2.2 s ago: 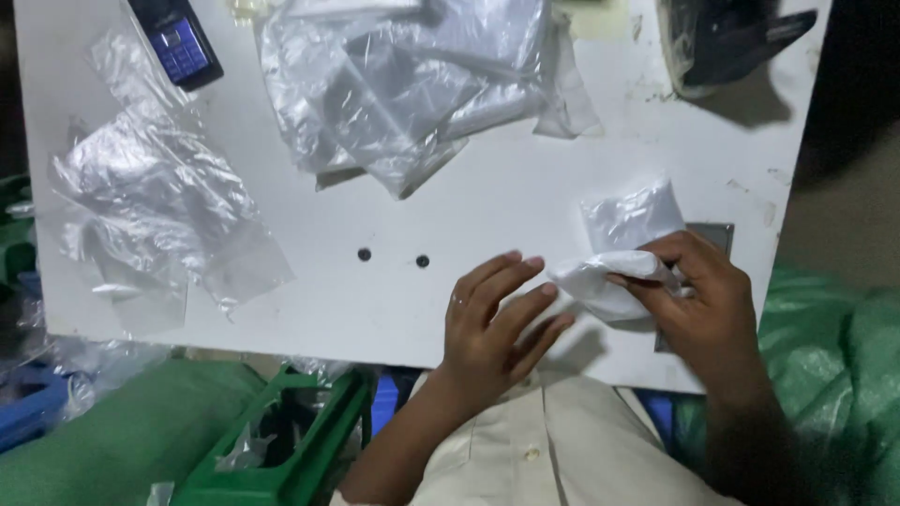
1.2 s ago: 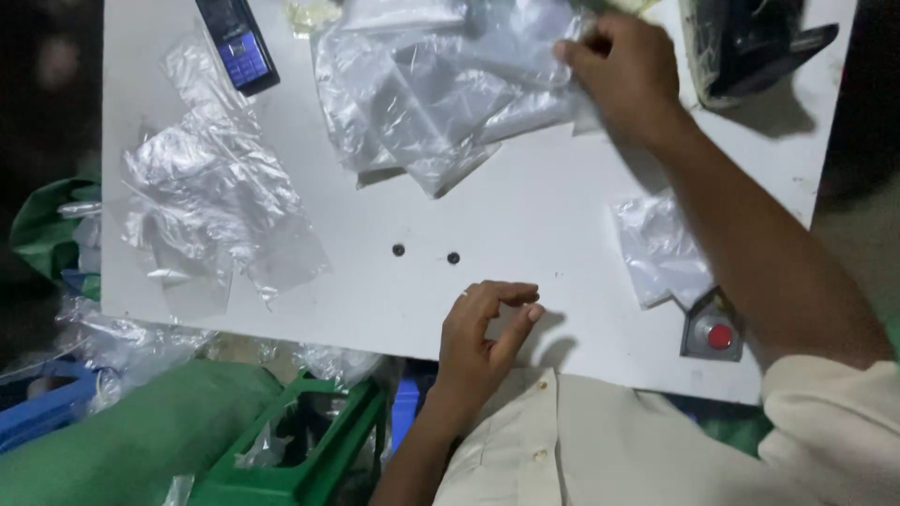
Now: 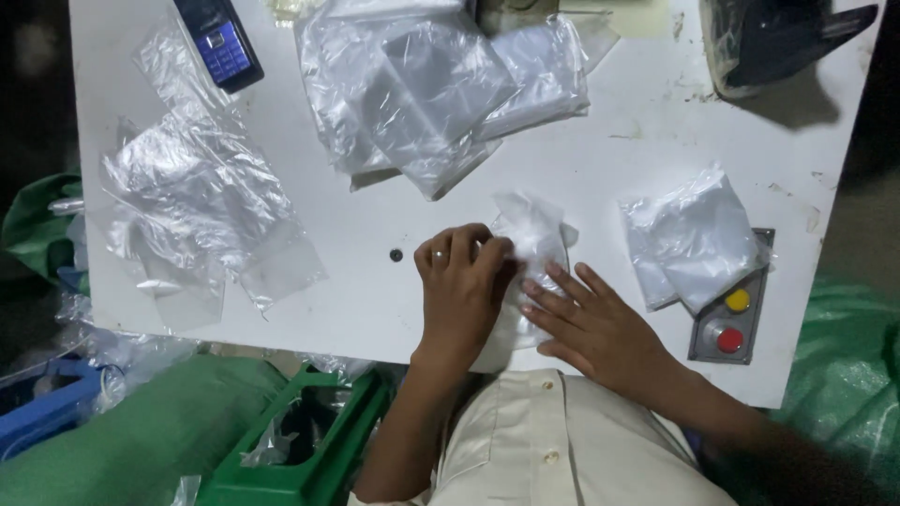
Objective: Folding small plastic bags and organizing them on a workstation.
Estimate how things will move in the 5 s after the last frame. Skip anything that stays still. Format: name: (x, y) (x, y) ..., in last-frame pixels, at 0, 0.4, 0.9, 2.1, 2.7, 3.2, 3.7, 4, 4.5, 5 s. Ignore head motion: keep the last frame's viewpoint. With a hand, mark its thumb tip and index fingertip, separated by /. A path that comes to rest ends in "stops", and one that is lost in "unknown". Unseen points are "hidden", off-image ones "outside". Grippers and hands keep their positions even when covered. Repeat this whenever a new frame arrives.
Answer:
wrapped bundle of plastic bags: (529, 264) (546, 250) hidden hidden hidden hidden hidden hidden hidden hidden
folded stack of small white bags: hidden hidden hidden (692, 198) (557, 404) (551, 369) (602, 330) (610, 337) (514, 373) (517, 382)
loose stack of small white bags: hidden hidden hidden (501, 257) (476, 248) stops
clear plastic bag: hidden hidden hidden hidden hidden hidden (250, 247) (273, 267) (474, 326) (481, 324)
left hand: (516, 265)/(506, 250) (538, 277)/(523, 244) outside (476, 253)/(401, 205) (534, 423)/(511, 447) (542, 386)/(538, 329) (297, 277)/(280, 280) (330, 301)/(295, 312) (494, 366)/(479, 376) (480, 338)/(485, 343)
right hand: (535, 346)/(520, 306) (570, 253)/(557, 219) outside (710, 253)/(750, 227) (565, 482)/(543, 384) (542, 410)/(562, 325) (583, 361)/(593, 309) (583, 354)/(596, 322) (527, 391)/(523, 353) (526, 400)/(512, 361)

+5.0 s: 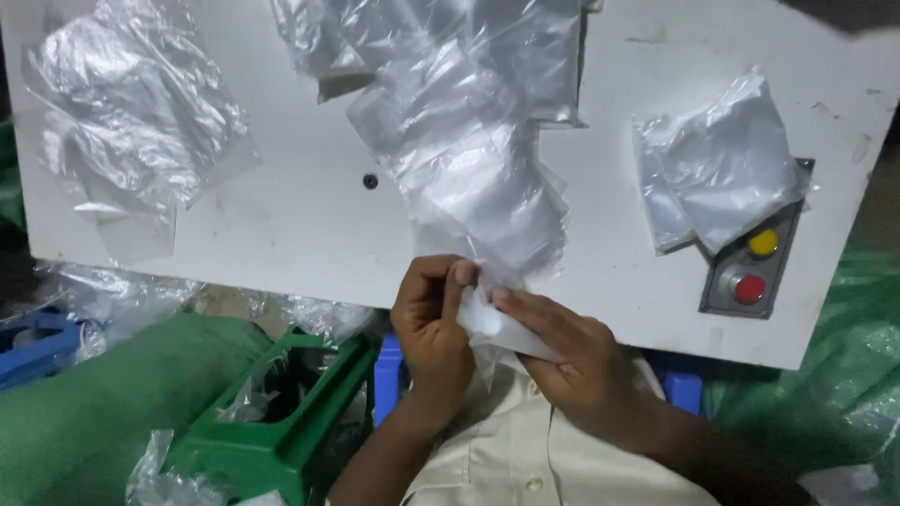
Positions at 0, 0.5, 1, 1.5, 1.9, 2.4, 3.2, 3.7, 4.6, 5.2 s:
folded stack of small white bags: (503, 323) (488, 304) (547, 300) (528, 270) (608, 262) (601, 237) (601, 265) (643, 217) (638, 162) (762, 204)
clear plastic bag: (464, 253) (469, 241) (462, 251) (515, 265) (608, 262) (601, 237) (601, 265) (643, 217) (638, 162) (762, 204)
left hand: (462, 269)/(468, 275) (455, 269)/(462, 284) (534, 319)/(520, 300) (637, 329)/(624, 307) (597, 301)/(600, 245) (598, 224)/(588, 203) (584, 251)/(574, 241) (623, 231)/(620, 220) (673, 210)/(667, 215) (552, 212)/(545, 222)
right hand: (514, 348)/(499, 299) (530, 325)/(491, 280) (525, 310)/(538, 272) (599, 307)/(580, 282) (627, 269)/(642, 253) (583, 361)/(607, 308) (618, 262)/(614, 241) (785, 150)/(790, 122) (837, 147)/(803, 190) (775, 204)/(821, 169)

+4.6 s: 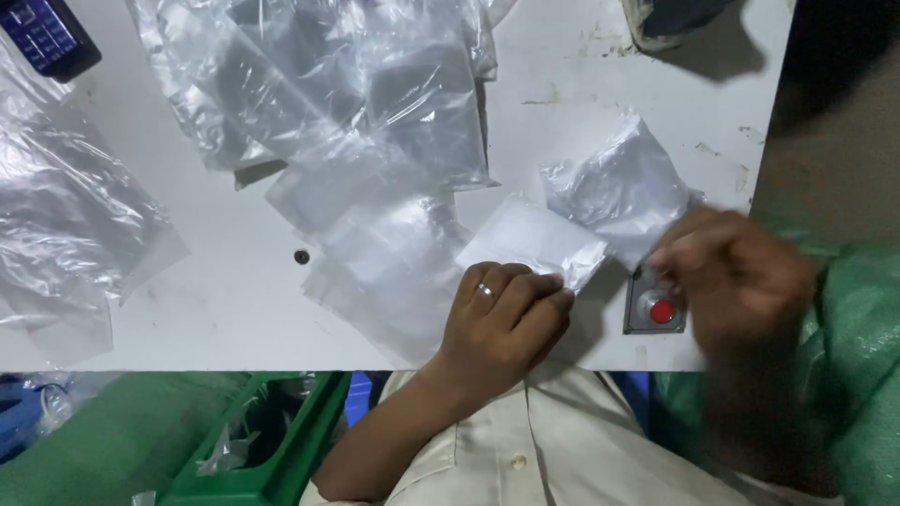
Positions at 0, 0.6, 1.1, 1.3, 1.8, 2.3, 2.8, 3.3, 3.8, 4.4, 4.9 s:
folded stack of small white bags: (534, 246) (652, 257) (692, 186) stops
loose stack of small white bags: (377, 239) (377, 239) (379, 235) (377, 241) (410, 226) (489, 388) (491, 288) (548, 247) (546, 265) (487, 293) (472, 309)
clear plastic bag: (534, 246) (652, 257) (692, 186) stops
clear plastic bag: hidden hidden hidden hidden hidden hidden hidden (20, 246) (118, 203) (359, 282) (379, 274)
left hand: (566, 293)/(560, 298) (459, 308)/(455, 316) (400, 318)/(378, 318) (338, 317)/(298, 302) (389, 226)/(345, 237) (450, 422)/(423, 442) (444, 365)/(381, 293) (90, 293)/(101, 299) (209, 270)/(209, 262) (388, 268)/(393, 280) (457, 320)/(442, 304)
right hand: (686, 238)/(668, 268) (659, 265)/(694, 229) (426, 276)/(447, 226) (437, 248)/(453, 209) (408, 232)/(458, 214) (565, 366)/(523, 341) (489, 335)/(492, 304) (524, 289)/(527, 259) (521, 287)/(544, 229) (473, 314)/(484, 265) (459, 292)/(457, 243)

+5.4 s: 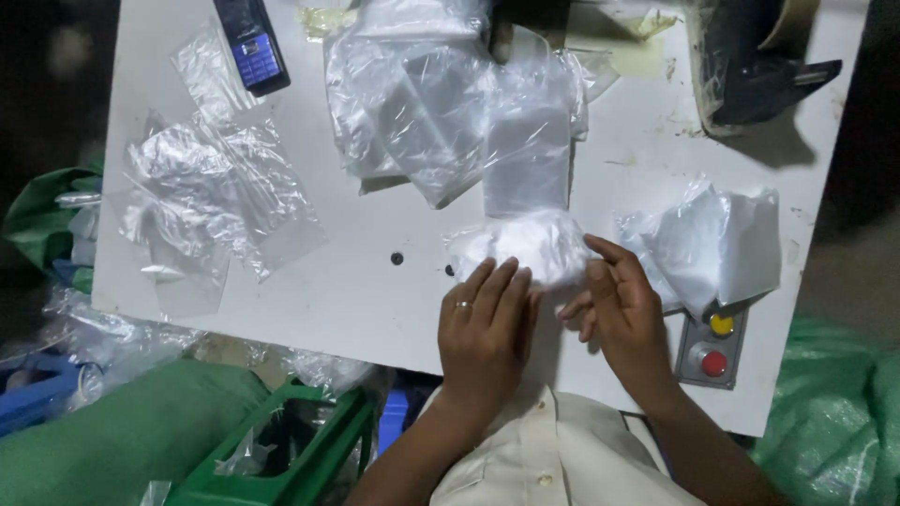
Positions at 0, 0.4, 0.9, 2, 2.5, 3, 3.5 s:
loose stack of small white bags: (520, 253) (504, 258) (513, 286) (553, 343) (523, 285) (556, 289) (645, 335)
clear plastic bag: (513, 253) (504, 258) (513, 286) (553, 343) (523, 285) (556, 289) (645, 335)
left hand: (537, 289)/(529, 269) (527, 289)/(517, 267) (502, 273)/(490, 236) (533, 313)/(525, 309) (524, 313)/(526, 318) (579, 332)/(576, 334) (620, 320)/(608, 311)
right hand: (594, 270)/(583, 246) (536, 280)/(555, 249) (528, 303)/(553, 248) (560, 315)/(556, 295) (826, 12)/(804, 65) (767, 178)/(766, 203) (622, 328)/(630, 317)

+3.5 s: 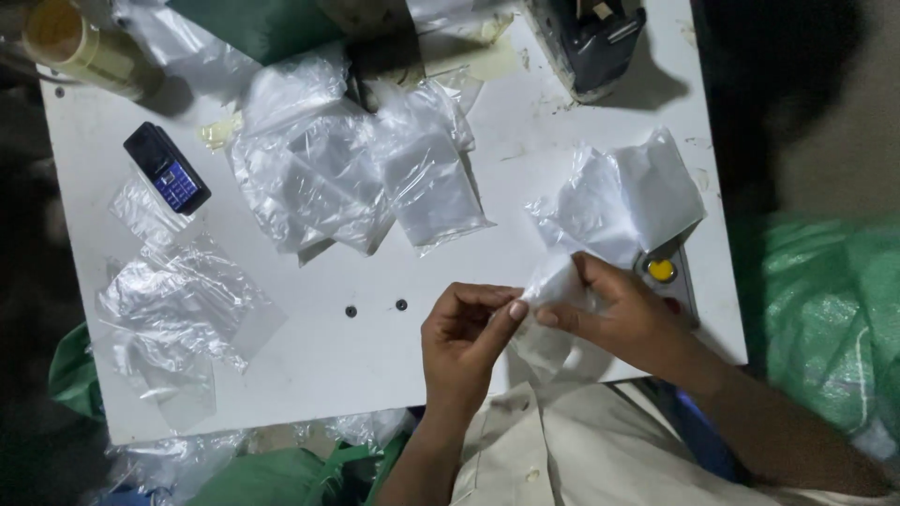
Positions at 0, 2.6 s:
left hand: (519, 308)/(507, 304) (566, 316)/(567, 298)
right hand: (539, 311)/(551, 296) (842, 255)/(891, 241)

